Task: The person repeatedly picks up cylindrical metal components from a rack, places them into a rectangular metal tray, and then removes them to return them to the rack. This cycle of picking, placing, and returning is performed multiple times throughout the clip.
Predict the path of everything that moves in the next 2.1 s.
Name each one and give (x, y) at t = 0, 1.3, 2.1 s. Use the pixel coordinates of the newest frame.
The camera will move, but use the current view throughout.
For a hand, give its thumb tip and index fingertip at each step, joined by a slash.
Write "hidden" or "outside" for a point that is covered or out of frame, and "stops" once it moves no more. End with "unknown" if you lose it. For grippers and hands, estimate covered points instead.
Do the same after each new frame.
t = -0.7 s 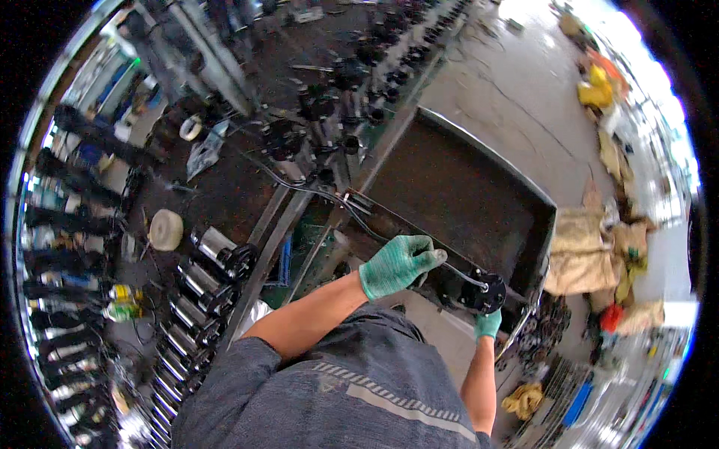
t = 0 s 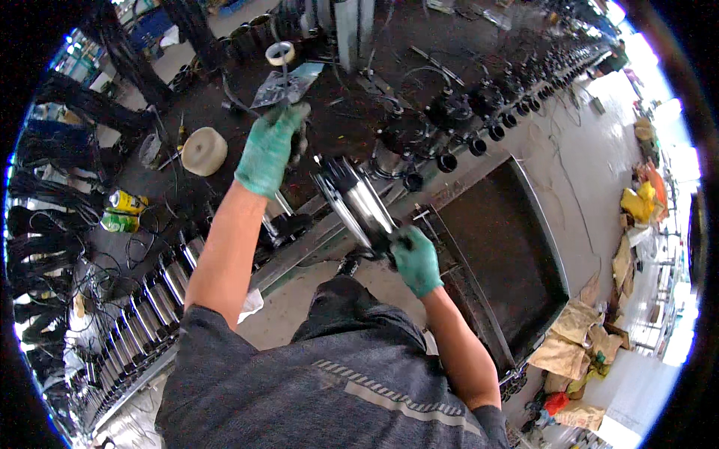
steel cylindrical pump with black ends and cable: (355, 204) (301, 174) (301, 174)
steel cylindrical pump with black ends and cable: (399, 146) (409, 173) (448, 299)
left hand: (304, 109)/(308, 123) (420, 148)/(419, 167) (428, 242)/(415, 248)
right hand: (395, 245)/(394, 240) (446, 302)/(442, 296) (477, 332)/(485, 325)

